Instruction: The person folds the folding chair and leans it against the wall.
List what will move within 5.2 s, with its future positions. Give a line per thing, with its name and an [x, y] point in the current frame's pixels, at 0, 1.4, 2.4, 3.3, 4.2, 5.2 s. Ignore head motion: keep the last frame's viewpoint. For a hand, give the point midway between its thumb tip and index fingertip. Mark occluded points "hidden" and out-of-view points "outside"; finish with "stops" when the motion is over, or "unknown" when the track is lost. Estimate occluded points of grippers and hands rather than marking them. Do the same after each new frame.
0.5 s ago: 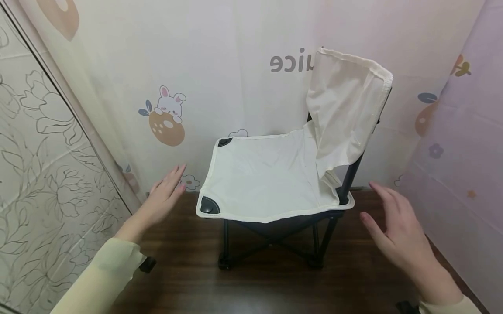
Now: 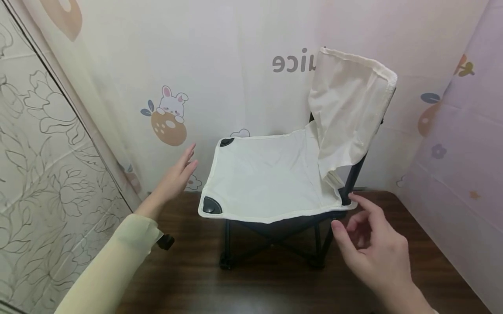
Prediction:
left hand: [202, 151] [230, 144] [225, 154] [223, 166] [219, 173] [221, 160]
right hand: [350, 211] [329, 215] [345, 217] [357, 210] [362, 204] [362, 203]

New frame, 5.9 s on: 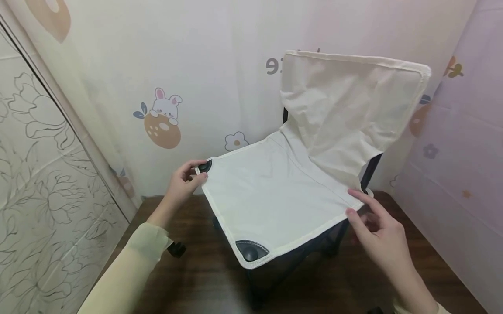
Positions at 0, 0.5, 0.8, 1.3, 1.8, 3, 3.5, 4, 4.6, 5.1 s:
white folding chair: [295, 173] [291, 172] [290, 172] [290, 171] [288, 170] [287, 169] [284, 168] [280, 166] [277, 163] [272, 162]
left hand: [213, 169] [208, 174] [205, 178] [204, 182] [203, 185] [201, 194] [201, 196] [201, 200] [203, 203] [201, 206]
right hand: [357, 202] [356, 196] [356, 193] [356, 187] [354, 182] [348, 175] [344, 171] [338, 166] [332, 160] [326, 154]

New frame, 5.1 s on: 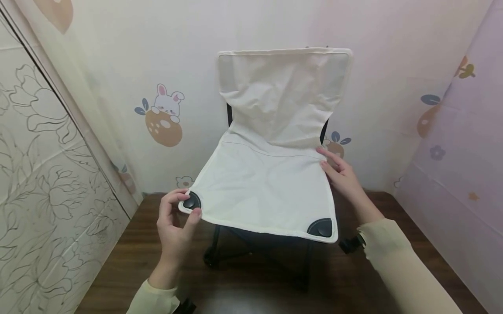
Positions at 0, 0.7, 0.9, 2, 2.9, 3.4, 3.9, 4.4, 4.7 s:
left hand: [199, 204] [201, 205] [202, 205] [196, 202] [201, 209] [204, 210] [207, 212] [210, 209] [212, 208]
right hand: [328, 155] [338, 162] [346, 183] [328, 228] [337, 222] [341, 218] [344, 215] [344, 211] [345, 208]

